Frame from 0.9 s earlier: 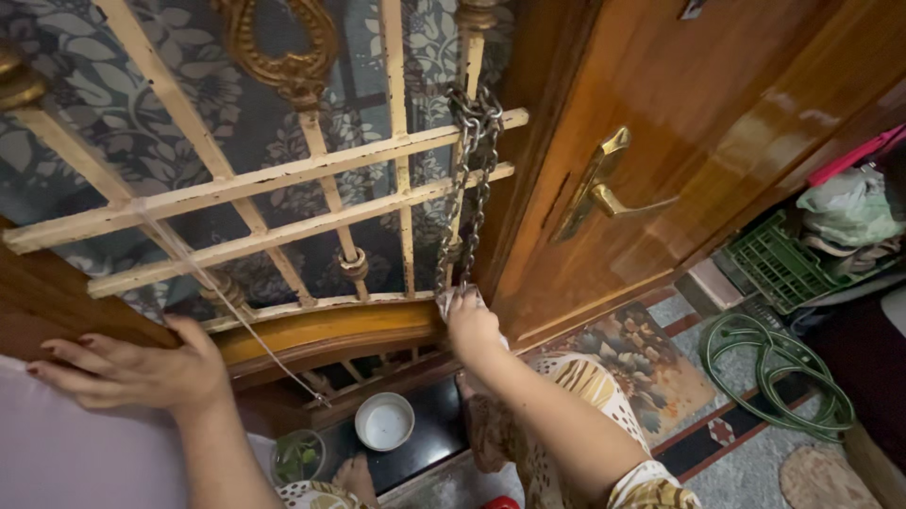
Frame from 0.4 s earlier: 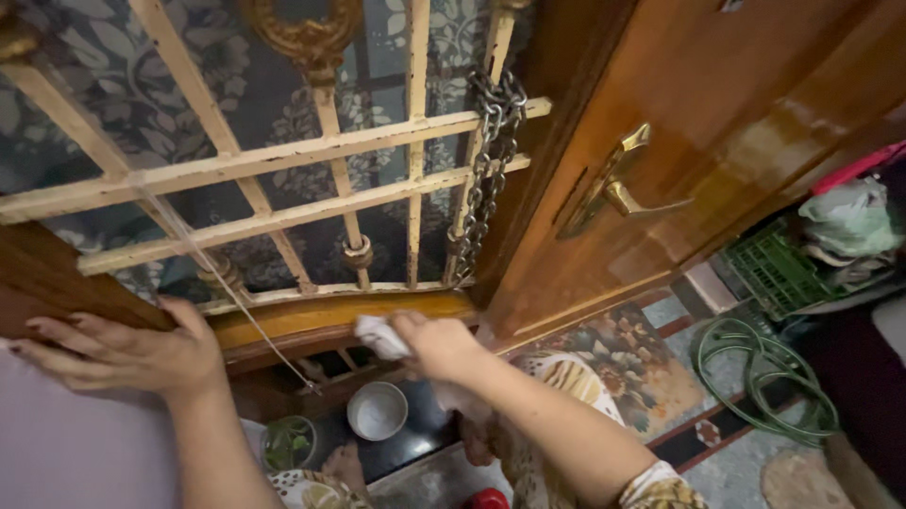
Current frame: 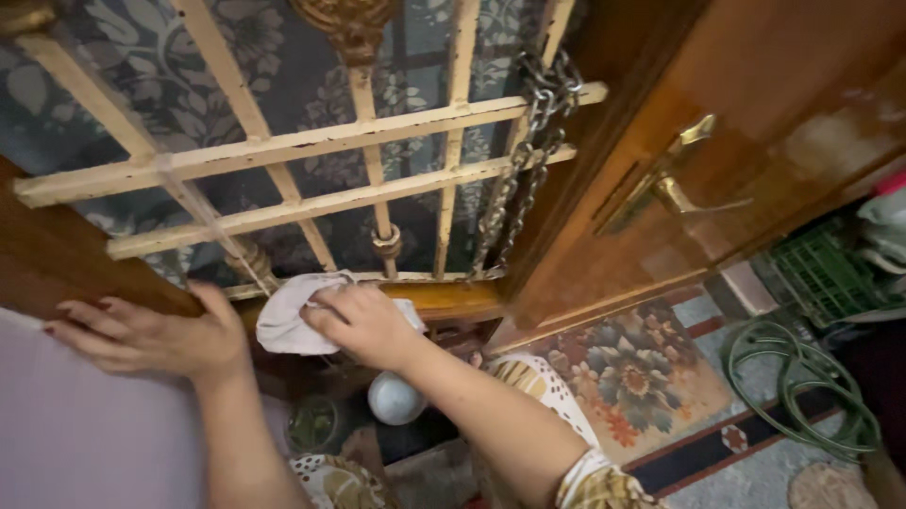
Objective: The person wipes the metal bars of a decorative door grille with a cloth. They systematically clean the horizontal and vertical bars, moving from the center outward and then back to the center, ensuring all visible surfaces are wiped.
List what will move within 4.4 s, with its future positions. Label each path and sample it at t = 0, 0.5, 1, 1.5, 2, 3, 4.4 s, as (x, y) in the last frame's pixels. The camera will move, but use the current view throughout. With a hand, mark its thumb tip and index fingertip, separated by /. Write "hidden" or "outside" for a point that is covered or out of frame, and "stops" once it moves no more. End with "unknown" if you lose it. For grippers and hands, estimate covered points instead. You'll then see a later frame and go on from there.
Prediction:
white patterned cloth: (302, 314) (328, 314) (305, 305) (372, 290) (448, 310) (355, 372) (422, 248)
right hand: (330, 333)/(308, 318) (260, 350)/(265, 308) (298, 335)/(303, 295) (362, 305)/(377, 296) (417, 312)/(428, 294) (355, 401)/(335, 369) (388, 256)/(408, 224)

